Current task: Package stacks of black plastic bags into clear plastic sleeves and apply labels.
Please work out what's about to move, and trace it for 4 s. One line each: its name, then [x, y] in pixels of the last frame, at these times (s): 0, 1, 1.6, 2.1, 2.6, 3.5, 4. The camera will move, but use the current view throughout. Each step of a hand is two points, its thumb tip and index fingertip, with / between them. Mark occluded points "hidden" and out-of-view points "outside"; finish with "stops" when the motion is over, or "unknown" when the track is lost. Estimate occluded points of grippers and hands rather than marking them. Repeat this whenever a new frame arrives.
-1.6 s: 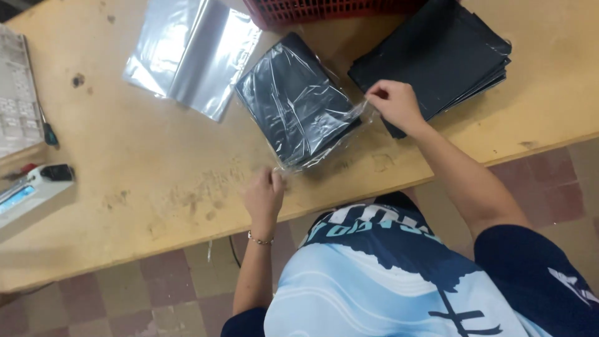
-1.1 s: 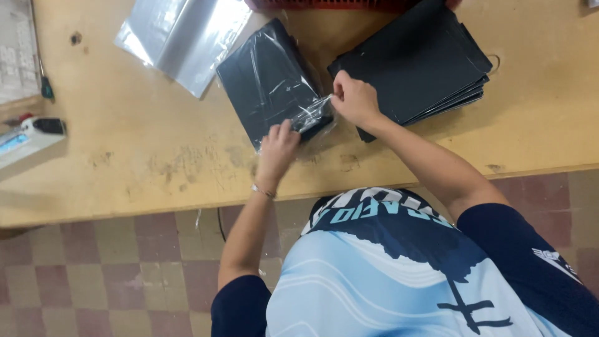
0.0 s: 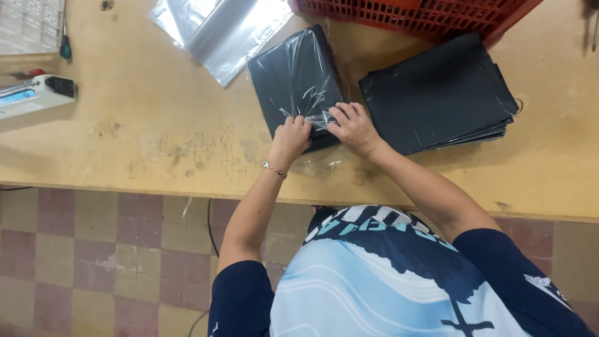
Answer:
black bag stack in clear sleeve: [296, 86] [291, 95] [290, 100] stops
small stack of white labels: hidden outside outside outside outside outside [594, 112]
left hand: [308, 144]/[305, 126] [323, 155]/[314, 140] [339, 157]/[335, 150] unknown
right hand: [331, 122]/[330, 125] [583, 92]/[596, 87] outside outside outside [587, 130]/outside [587, 124]/outside

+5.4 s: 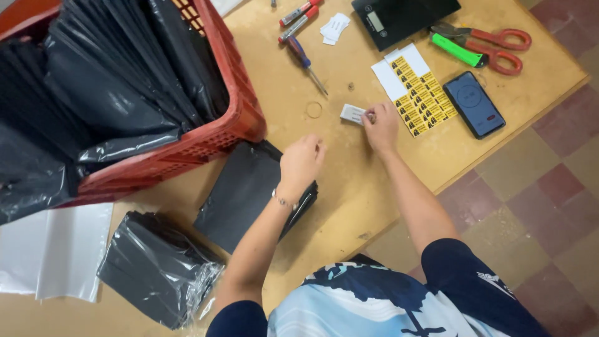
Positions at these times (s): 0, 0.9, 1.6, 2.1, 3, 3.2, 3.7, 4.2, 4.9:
black bag stack in clear sleeve: [157, 268] [155, 266] [156, 268] [171, 254] [174, 258] [169, 296] [40, 335] outside outside
single white label: hidden [252, 255] [170, 299] [131, 263] [129, 268] [124, 307] outside outside outside
left hand: [324, 149]/[319, 145] [224, 290]/[213, 287] outside [194, 335]/outside [163, 320]/[167, 311] outside outside outside outside
right hand: [361, 117]/[368, 113] [266, 254]/[262, 249] [179, 305]/[187, 304] [229, 293]/[217, 272] [173, 269]/[195, 256] [195, 300]/[205, 296] outside outside [50, 222]/[61, 186]

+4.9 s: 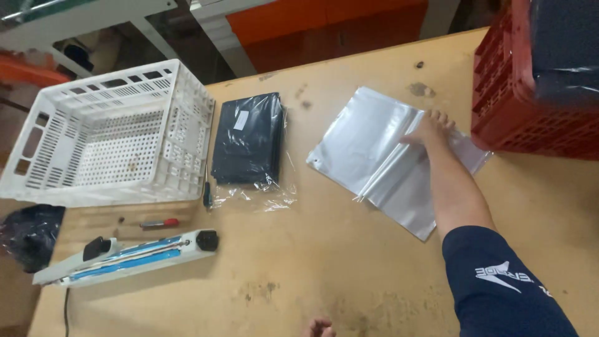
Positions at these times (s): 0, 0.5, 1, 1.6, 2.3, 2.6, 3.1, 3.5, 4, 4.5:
stack of clear sleeves: [393, 159] [406, 195] [403, 195] [410, 228] [396, 291] [390, 285] stops
single clear sleeve: hidden hidden hidden hidden [391, 310] [387, 305] [377, 306] [379, 306] [380, 315] [384, 308]
left hand: [337, 319]/[336, 315] [379, 242]/[370, 235] [350, 191]/[342, 198] [371, 267]/[363, 265] outside outside outside outside outside outside
right hand: [398, 137]/[429, 111] [444, 181]/[460, 174] [453, 194]/[452, 188] [460, 204]/[455, 198] [381, 305]/[368, 290] outside/[333, 334] outside outside outside outside

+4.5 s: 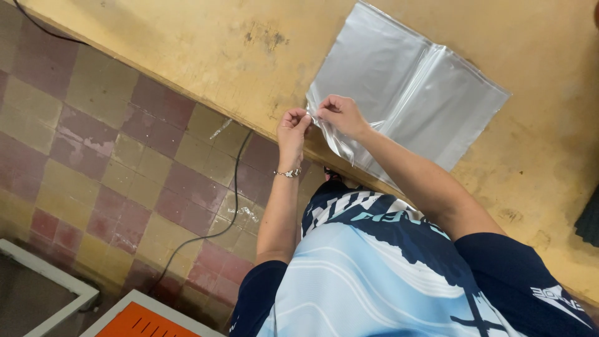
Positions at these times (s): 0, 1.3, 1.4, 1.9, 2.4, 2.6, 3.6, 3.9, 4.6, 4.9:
loose stack of black bags: [589, 213] [589, 213] [589, 213] [589, 213] [589, 213] [589, 213] [591, 178] [554, 167] [552, 150] [540, 150]
stack of clear sleeves: [408, 94] [400, 99] [396, 96] [345, 82] [352, 91] stops
single clear sleeve: [397, 99] [392, 105] [394, 103] [403, 104] [445, 82] [398, 67] [391, 104] stops
left hand: [309, 116]/[304, 112] [293, 116]/[287, 115] [285, 111]/[279, 110] [306, 81]/[284, 64] [382, 84]/[390, 89] [353, 52]/[356, 60] [587, 173]/outside [529, 224]/[559, 193] [540, 214]/[541, 197] [524, 225]/[542, 199]
right hand: [317, 112]/[318, 111] [331, 97]/[334, 96] [328, 92]/[331, 86] [455, 55]/[465, 50] [463, 170]/[456, 134] [542, 176]/[560, 169] outside outside outside outside

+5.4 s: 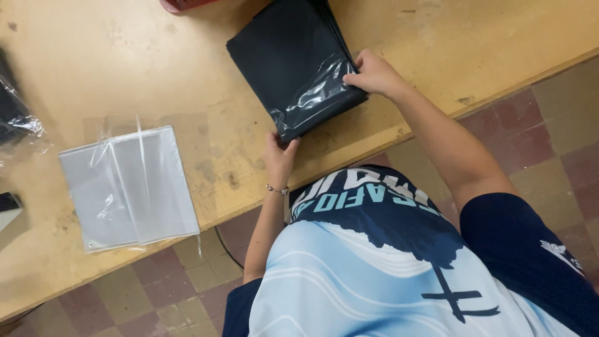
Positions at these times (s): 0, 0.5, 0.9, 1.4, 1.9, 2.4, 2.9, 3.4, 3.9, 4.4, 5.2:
loose stack of black bags: [296, 67] [301, 62] [298, 62] [298, 66] [300, 60] stops
left hand: [297, 139]/[284, 134] [277, 91]/[272, 88] [280, 101]/[270, 95] [286, 130]/[271, 115] [288, 137]/[291, 120] [301, 127]/[292, 112] [289, 121]/[270, 110] [278, 123]/[268, 116] [283, 120]/[275, 115] [285, 123]/[275, 121] [287, 141]/[272, 112]
right hand: [345, 79]/[355, 70] [343, 67]/[355, 51] [348, 80]/[359, 66] [335, 53]/[343, 44] [321, 42]/[326, 37] [337, 47]/[355, 42] [336, 55]/[357, 67] [336, 66]/[355, 65] [328, 60]/[335, 51] [335, 54]/[344, 54] [333, 60]/[353, 62]

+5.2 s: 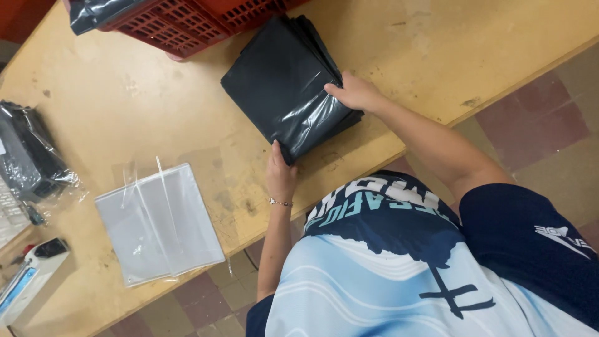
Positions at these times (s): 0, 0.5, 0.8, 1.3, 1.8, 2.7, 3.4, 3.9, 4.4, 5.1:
loose stack of black bags: [290, 88] [287, 89] [290, 81] [287, 86] [277, 143] [261, 184] stops
single clear sleeve: [167, 215] [167, 215] [167, 215] [167, 215] [167, 215] [175, 216] [143, 200] [187, 108] [182, 120] [185, 117]
left hand: [293, 165]/[273, 140] [273, 154]/[276, 153] [266, 145]/[266, 132] [274, 130]/[266, 136] [272, 181]/[263, 168] [237, 207]/[229, 207] [149, 203]/[149, 200] [156, 157]/[153, 157] [173, 149]/[167, 151] [139, 176]/[135, 181]
right hand: [323, 86]/[345, 83] [299, 76]/[308, 67] [315, 77]/[323, 64] [316, 69]/[334, 57] [304, 126]/[320, 103] [267, 169]/[258, 153] [151, 192]/[162, 185] [178, 151]/[183, 150] [185, 134]/[194, 131] [239, 73]/[244, 76]

